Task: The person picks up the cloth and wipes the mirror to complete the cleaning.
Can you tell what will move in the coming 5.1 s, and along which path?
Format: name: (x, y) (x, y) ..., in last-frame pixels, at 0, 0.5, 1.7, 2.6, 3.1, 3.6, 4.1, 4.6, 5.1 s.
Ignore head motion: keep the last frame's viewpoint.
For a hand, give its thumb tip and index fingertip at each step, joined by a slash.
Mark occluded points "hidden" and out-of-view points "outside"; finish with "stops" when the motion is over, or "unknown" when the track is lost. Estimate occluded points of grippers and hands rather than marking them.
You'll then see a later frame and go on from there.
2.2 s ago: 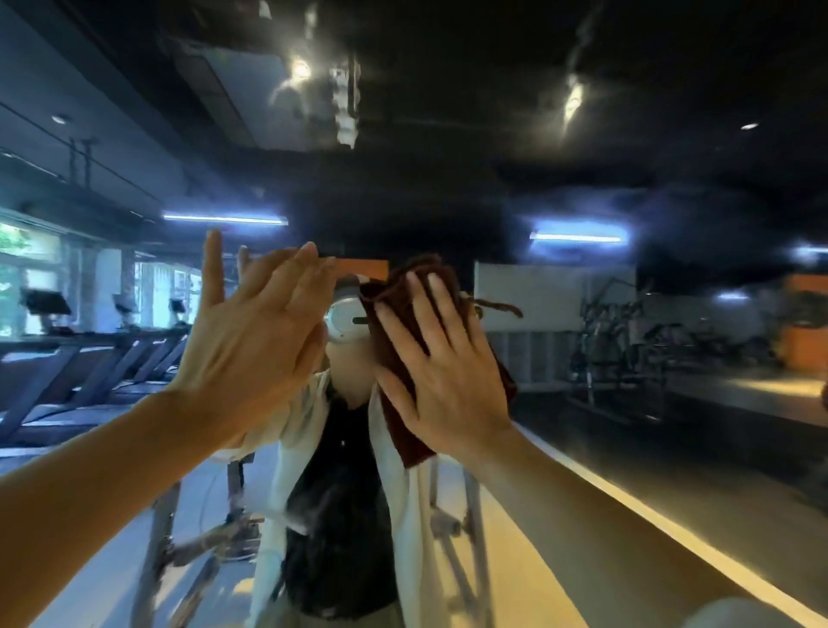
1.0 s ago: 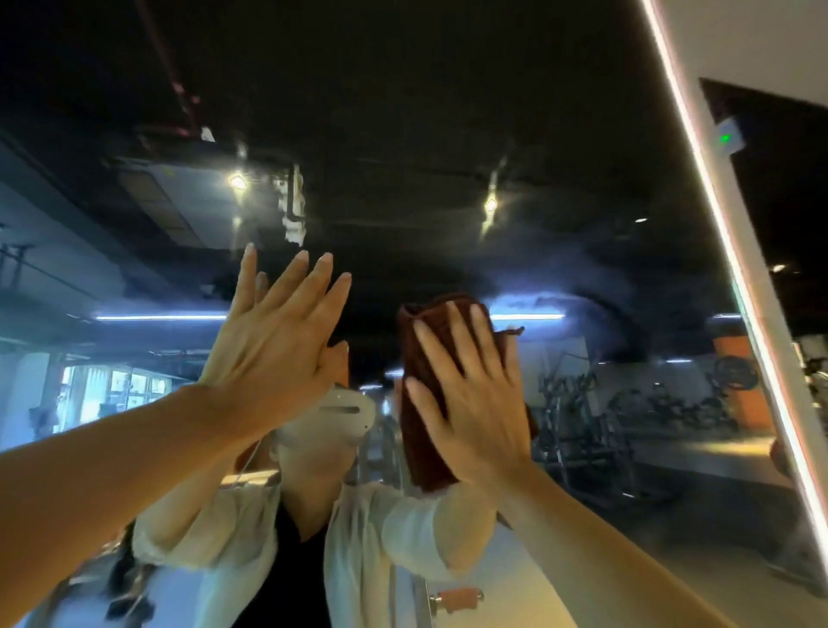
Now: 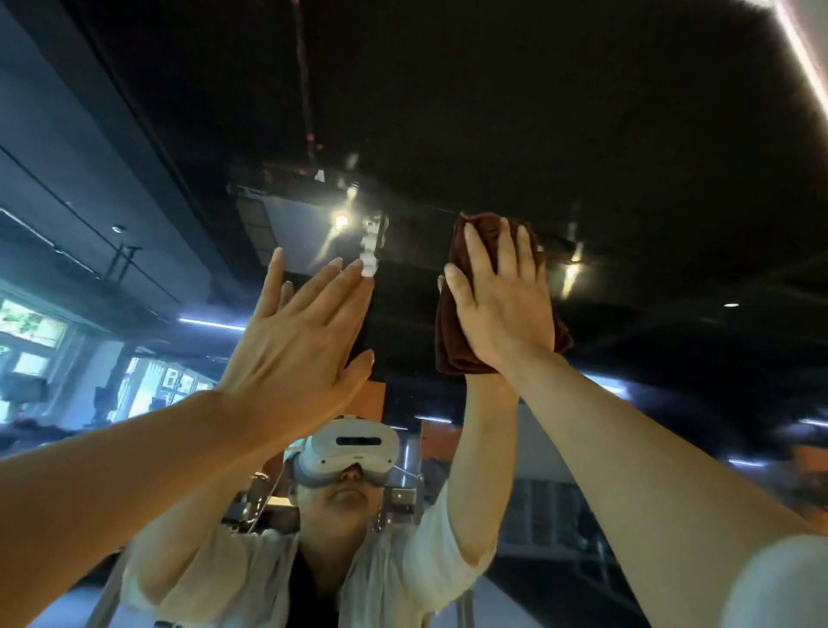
dark brown cloth with drawstring: (498, 295) (275, 312) (423, 438) outside (188, 627) outside outside outside outside
left hand: (369, 347)/(358, 286) (191, 373)/(198, 308) (217, 563)/(228, 441) outside/(255, 590) outside outside outside outside outside
right hand: (455, 263)/(474, 222) (204, 279)/(239, 234) (376, 404)/(418, 357) (497, 616)/(528, 541) (97, 617)/(170, 513) outside outside outside outside

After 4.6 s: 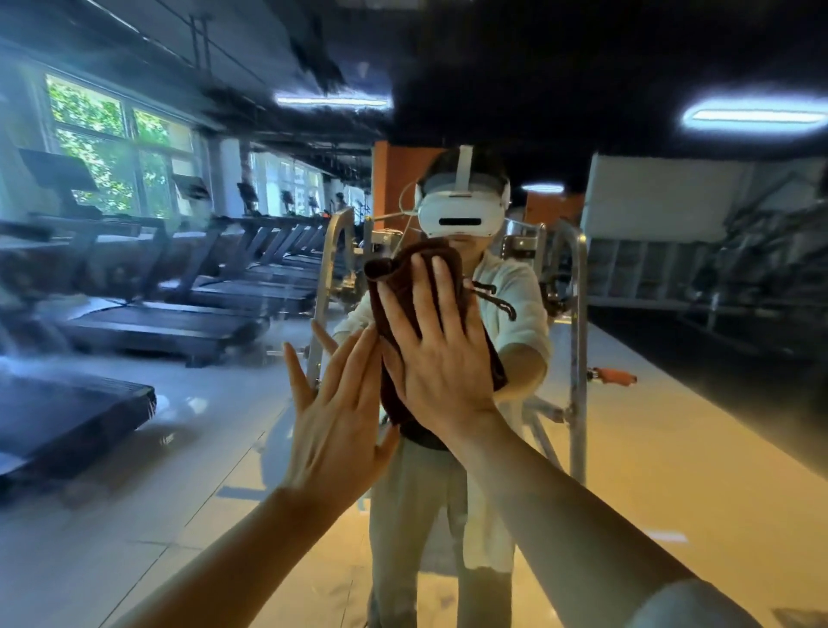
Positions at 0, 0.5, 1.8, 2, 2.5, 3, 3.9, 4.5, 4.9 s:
dark brown cloth with drawstring: (433, 341) (772, 390) (707, 430) outside (722, 527) (385, 465) (818, 554) (571, 557) (341, 523)
left hand: (394, 416)/(375, 330) (525, 453)/(542, 374) (562, 545)/(594, 459) (613, 541)/(640, 457) (521, 597)/(538, 510) (326, 573)/(329, 480) outside/(558, 544) outside/(404, 543) (254, 582)/(276, 493)
right hand: (386, 331)/(392, 274) (712, 376)/(745, 315) (659, 442)/(640, 394) (767, 417)/(791, 360) (664, 513)/(708, 472) (344, 472)/(354, 427) (767, 545)/(775, 494) (526, 555)/(547, 509) (303, 520)/(323, 471)

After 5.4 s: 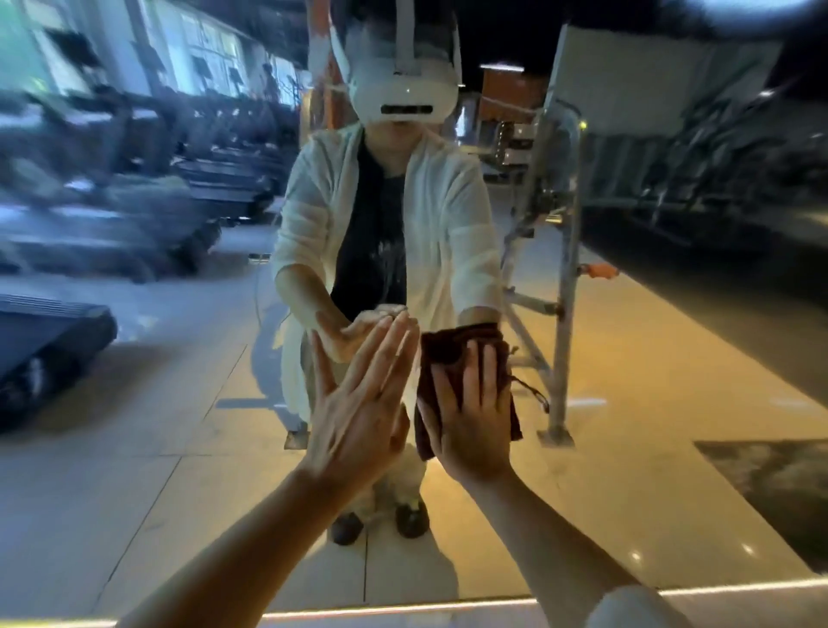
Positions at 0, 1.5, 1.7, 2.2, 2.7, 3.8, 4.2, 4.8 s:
dark brown cloth with drawstring: (466, 390) (402, 258) (437, 387) (444, 326) (360, 213) (437, 58) (536, 216) (668, 145)
left hand: (393, 398)/(408, 322) (308, 370)/(299, 243) (310, 369)/(301, 240) (303, 375)/(302, 240) (272, 207)/outside (312, 52)/outside (418, 158)/outside (435, 146)/outside
right hand: (425, 387)/(441, 344) (359, 246)/(396, 188) (399, 381)/(423, 337) (400, 316)/(425, 262) (306, 213)/(307, 129) (374, 72)/outside (483, 215)/(488, 140) (636, 106)/(695, 40)

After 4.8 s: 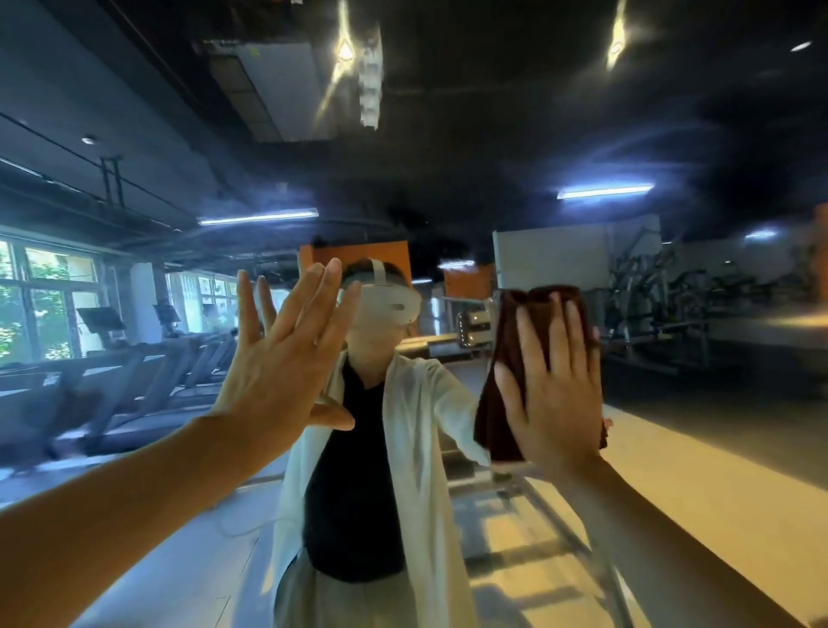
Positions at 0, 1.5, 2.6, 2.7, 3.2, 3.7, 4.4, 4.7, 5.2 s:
dark brown cloth with drawstring: (541, 374) (550, 271) (276, 131) (225, 146) outside (142, 233) (285, 294) (80, 333) (236, 363)
left hand: (360, 421)/(342, 291) (429, 305)/(402, 212) (184, 250)/(138, 160) (133, 265)/(82, 170) outside (84, 366)/(52, 250) (85, 421)/(61, 311) outside (108, 506)/(105, 391)
right hand: (506, 354)/(529, 308) (517, 253)/(534, 205) (201, 126)/(222, 57) (146, 140)/(165, 71) outside (74, 221)/(98, 157) (227, 277)/(287, 225) (2, 337)/(32, 263) (187, 375)/(187, 308)

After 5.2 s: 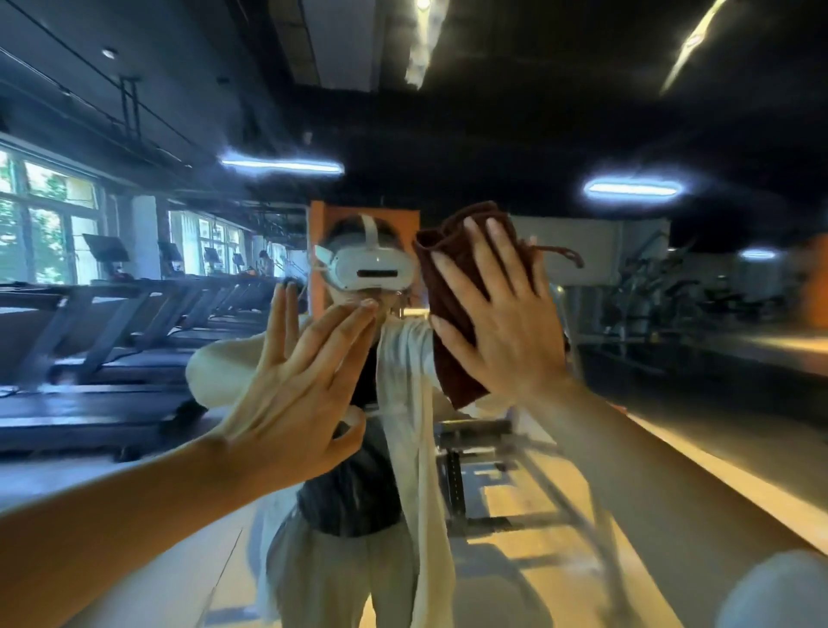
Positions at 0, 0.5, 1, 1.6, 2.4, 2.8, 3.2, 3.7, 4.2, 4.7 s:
dark brown cloth with drawstring: (488, 303) (507, 363) (344, 449) (373, 533) (414, 594) (489, 604) (559, 443) (641, 508) (463, 592) outside
left hand: (351, 420)/(366, 313) (307, 490)/(290, 368) (292, 516)/(245, 393) (302, 577)/(275, 459) outside/(253, 561) outside/(379, 532) outside/(433, 538) outside/(451, 577) outside/(327, 626) outside/(100, 607)
right hand: (436, 309)/(442, 246) (457, 348)/(502, 300) (294, 458)/(299, 395) (328, 550)/(321, 492) (378, 601)/(361, 553) (443, 610)/(450, 548) (514, 435)/(553, 388) (606, 493)/(638, 451) (419, 583)/(453, 535) outside/(166, 611)

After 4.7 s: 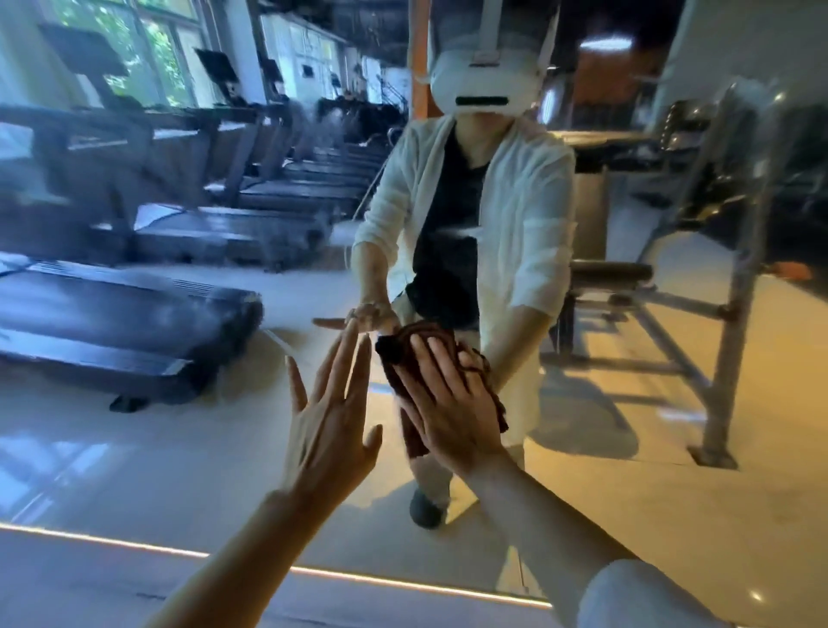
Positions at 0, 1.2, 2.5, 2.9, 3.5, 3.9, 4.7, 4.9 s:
dark brown cloth with drawstring: (437, 386) (484, 227) (324, 330) (202, 311) (431, 372) (382, 375) (523, 351) (477, 208)
left hand: (379, 435)/(363, 332) (390, 402)/(370, 312) (187, 350)/(166, 275) (155, 361)/(141, 297) (255, 420)/(244, 331) (237, 429)/(226, 345) (321, 362)/(336, 290) (281, 283)/(273, 190)
right hand: (404, 390)/(403, 346) (442, 219)/(475, 159) (305, 320)/(340, 279) (170, 305)/(178, 258) (402, 376)/(394, 335) (350, 364)/(368, 327) (514, 301)/(590, 318) (457, 147)/(534, 131)

